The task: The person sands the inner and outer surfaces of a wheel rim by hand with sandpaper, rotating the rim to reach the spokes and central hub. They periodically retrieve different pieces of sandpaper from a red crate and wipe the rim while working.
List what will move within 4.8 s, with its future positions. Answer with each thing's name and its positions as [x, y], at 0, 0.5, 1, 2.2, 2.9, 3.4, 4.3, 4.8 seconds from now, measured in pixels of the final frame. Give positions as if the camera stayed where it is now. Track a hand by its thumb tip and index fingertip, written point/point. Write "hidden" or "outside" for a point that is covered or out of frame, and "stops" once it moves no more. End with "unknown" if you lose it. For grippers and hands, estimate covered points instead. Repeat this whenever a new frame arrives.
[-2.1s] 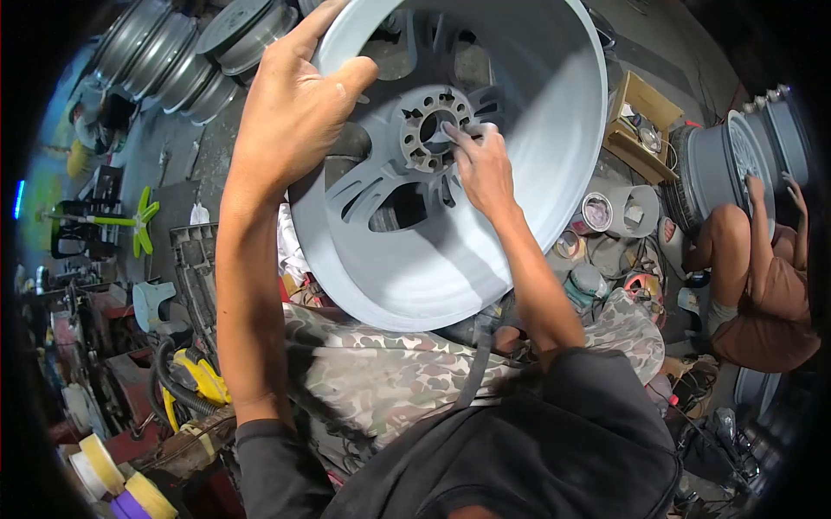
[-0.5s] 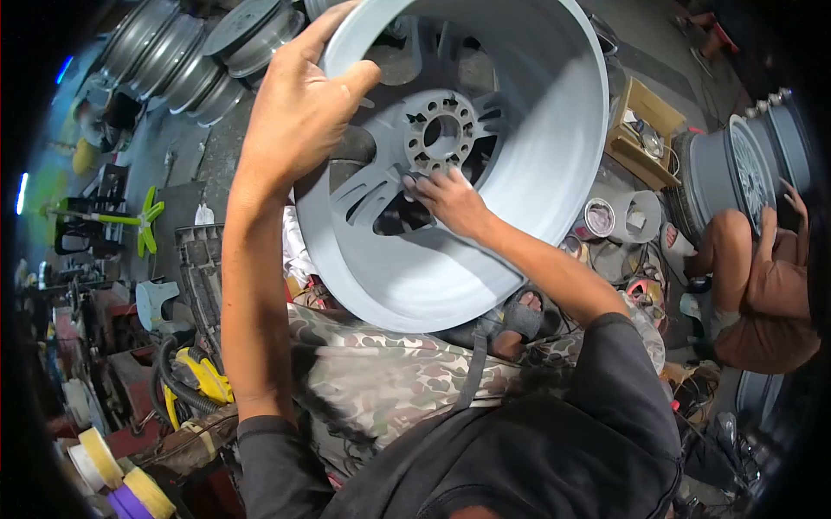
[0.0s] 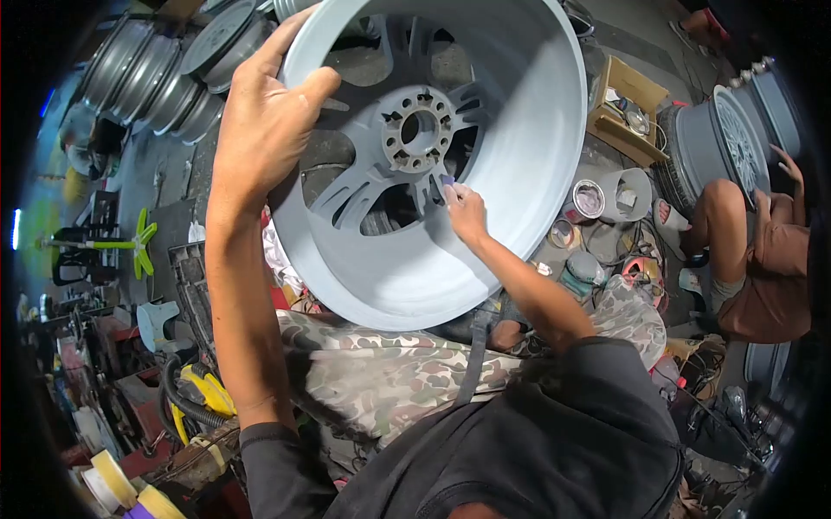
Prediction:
light gray primed wheel rim: [426, 151] [437, 144] [448, 136] [449, 137] [444, 133] [410, 128] [410, 128] [432, 131]
small purple sandpaper piece: [447, 183] [435, 177] [459, 119] [469, 125] [414, 82] [386, 96] [358, 136] [415, 143]
right hand: [447, 191]/[447, 193] [433, 175]/[431, 189] [462, 125]/[457, 125] [467, 128]/[467, 119] [408, 81]/[414, 89] [390, 120]/[384, 111] [377, 163]/[365, 152] [414, 153]/[418, 142]

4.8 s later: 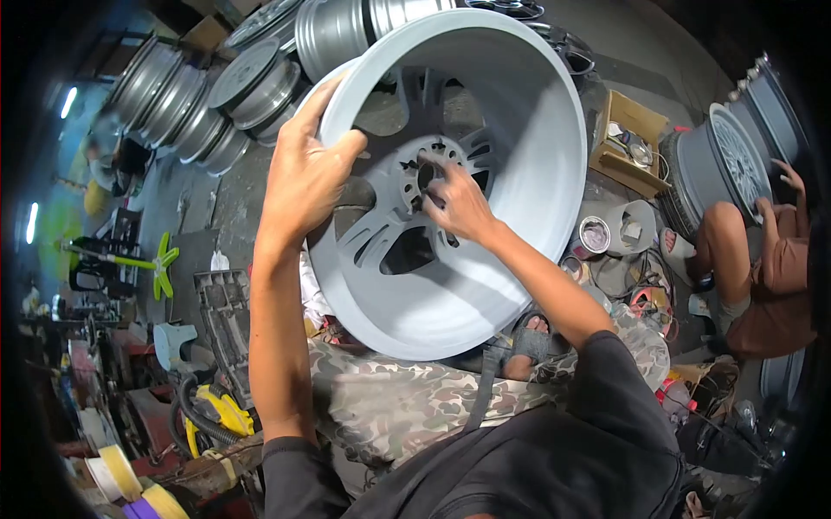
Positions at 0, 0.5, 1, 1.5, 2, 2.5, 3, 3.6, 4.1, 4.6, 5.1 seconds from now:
light gray primed wheel rim: [441, 183] [433, 185] [425, 188] [423, 191] [433, 196] [441, 205] [445, 205] [444, 204] [441, 199] [442, 199] [453, 191]
small purple sandpaper piece: [430, 189] [461, 196] [416, 145] [397, 159] [379, 181] [402, 276] [391, 273] [399, 267] [410, 265] [402, 266] [419, 266]
left hand: [361, 138]/[362, 78] [357, 136]/[354, 74] [359, 138]/[358, 74] [354, 139]/[354, 78] [344, 131]/[335, 83] [343, 140]/[337, 83] [353, 142]/[344, 88] [351, 142]/[344, 87] [345, 140]/[337, 85] stops
right hand: [429, 199]/[432, 189] [463, 175]/[463, 178] [422, 154]/[415, 138] [417, 180]/[400, 170] [400, 194]/[385, 185] [410, 283]/[404, 277] [392, 274]/[384, 271] [398, 272]/[402, 267] [414, 266]/[419, 269] [399, 273]/[409, 267] [412, 284]/[421, 263]

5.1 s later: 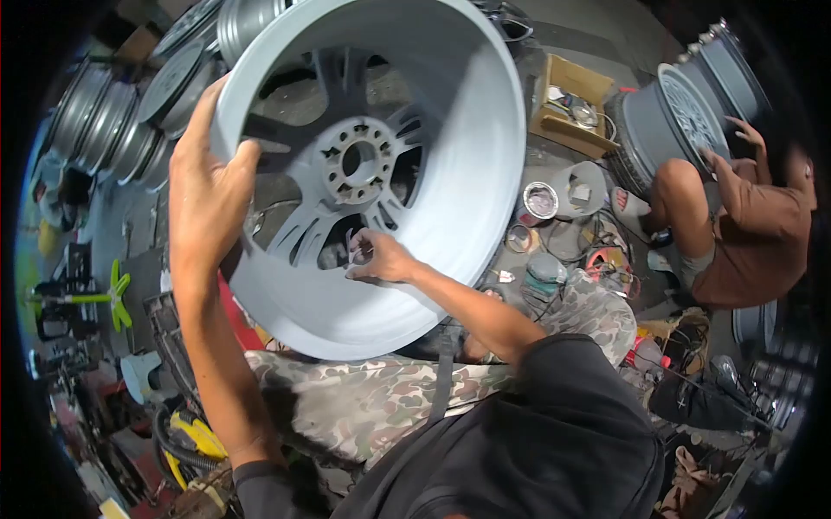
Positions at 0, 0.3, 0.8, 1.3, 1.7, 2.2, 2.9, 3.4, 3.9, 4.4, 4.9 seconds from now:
light gray primed wheel rim: [367, 175] [370, 172] [322, 192] [340, 187] [340, 185] [334, 193] [325, 201] [341, 198] [341, 194] [349, 189] [354, 186]
small purple sandpaper piece: [357, 256] [371, 233] [374, 240] [294, 253] [293, 238] [296, 240] [332, 247] [396, 235] [399, 199] [407, 204] [415, 169]
right hand: [352, 276]/[358, 253] [366, 244]/[374, 237] [371, 247]/[376, 237] [315, 265]/[298, 255] [306, 256]/[300, 251] [313, 245]/[300, 238] [347, 247]/[332, 239] [392, 235]/[392, 237] [398, 208]/[394, 208] [404, 207]/[400, 212] [416, 173]/[413, 179]

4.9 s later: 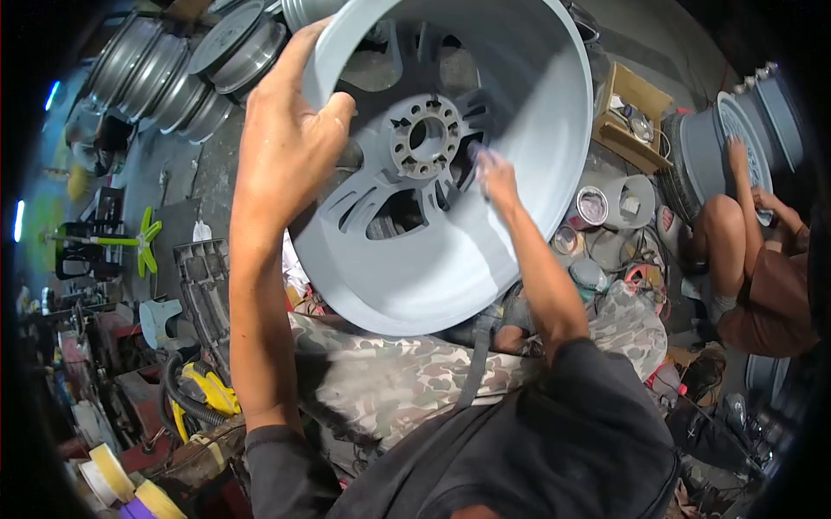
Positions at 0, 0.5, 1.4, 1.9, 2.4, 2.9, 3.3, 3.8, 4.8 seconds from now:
light gray primed wheel rim: [438, 156] [443, 147] [454, 133] [452, 132] [446, 134] [446, 139] [446, 140] [430, 142] [420, 137]
small purple sandpaper piece: [476, 153] [480, 134] [479, 107] [481, 107] [448, 63] [443, 50] [380, 68] [430, 122] [482, 120]
left hand: [335, 98]/[334, 33] [349, 98]/[349, 24] [325, 90]/[323, 29] [326, 93]/[325, 28] [332, 97]/[338, 25] [336, 93]/[337, 22] [328, 91]/[330, 26] [302, 82]/[303, 25] [288, 77]/[285, 32]
right hand: [478, 157]/[473, 163] [484, 135]/[476, 144] [482, 109]/[484, 109] [472, 109]/[469, 112] [432, 51]/[434, 51] [432, 61]/[430, 62] [392, 88]/[370, 68] [433, 130]/[442, 133] [478, 128]/[478, 127]

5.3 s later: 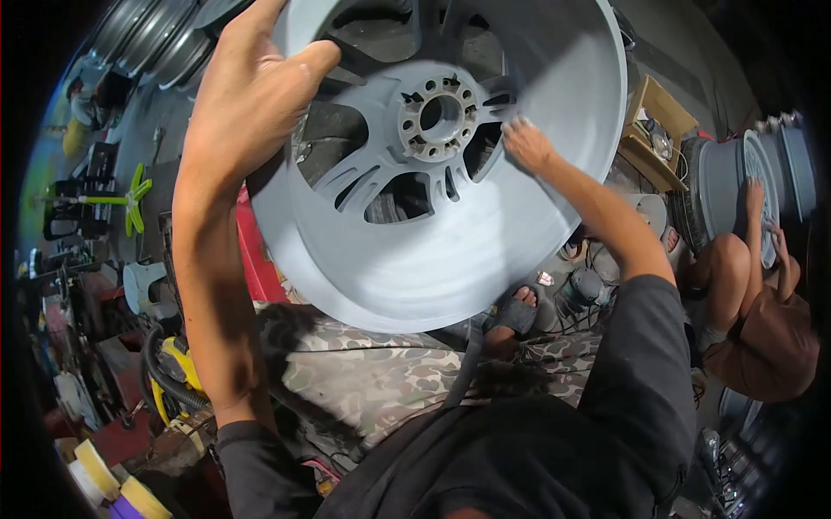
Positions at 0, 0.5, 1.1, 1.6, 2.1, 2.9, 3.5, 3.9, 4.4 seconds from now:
light gray primed wheel rim: [438, 141] [424, 143] [403, 156] [357, 187] [357, 193] [381, 183] [396, 182] [444, 165] [448, 168]
small purple sandpaper piece: [512, 122] [512, 117] [493, 170] [473, 194] [434, 207] [441, 208] [441, 216] [328, 184] [353, 219]
left hand: [353, 45]/outside [320, 47]/outside [317, 53]/outside [295, 71]/outside [302, 82]/[339, 4] [326, 58]/outside [337, 60]/outside [342, 60]/outside [348, 63]/outside
right hand: [513, 142]/[514, 137] [508, 137]/[511, 134] [495, 181]/[492, 179] [476, 203]/[471, 201] [438, 213]/[442, 216] [448, 215]/[447, 213] [443, 219]/[436, 218] [321, 188]/[321, 188] [362, 225]/[358, 224]

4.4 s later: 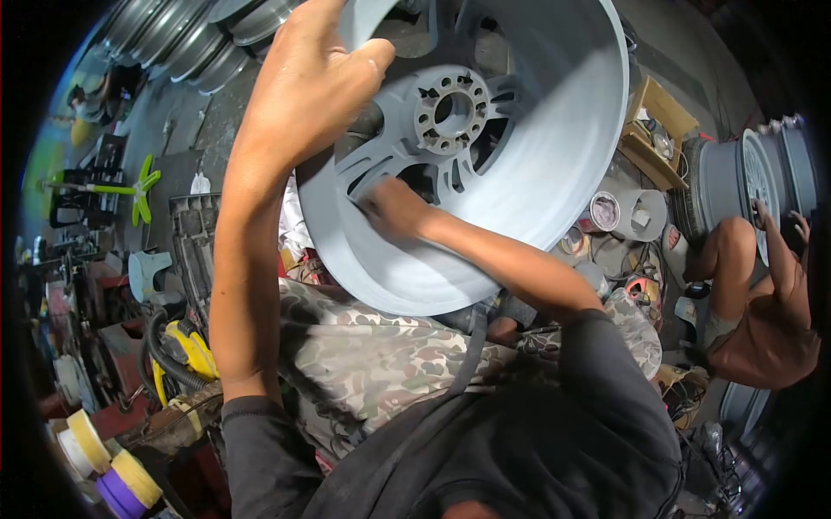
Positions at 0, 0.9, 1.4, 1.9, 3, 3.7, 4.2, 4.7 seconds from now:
light gray primed wheel rim: [461, 136] [458, 132] [471, 106] [492, 111] [492, 122] [470, 150] [451, 163] [441, 157]
small purple sandpaper piece: [365, 204] [434, 218] [408, 217] hidden [386, 235] [452, 221] [399, 50] [524, 175]
left hand: [379, 43]/outside [374, 37]/outside [372, 43]/outside [387, 51]/outside [378, 42]/outside [410, 41]/outside [381, 44]/outside [355, 54]/outside
right hand: [373, 209]/[369, 208] [438, 217]/[440, 216] [415, 222]/[410, 217] outside [412, 241]/[385, 226] [456, 219]/[457, 218] [394, 86]/[378, 62] [517, 195]/[515, 192]

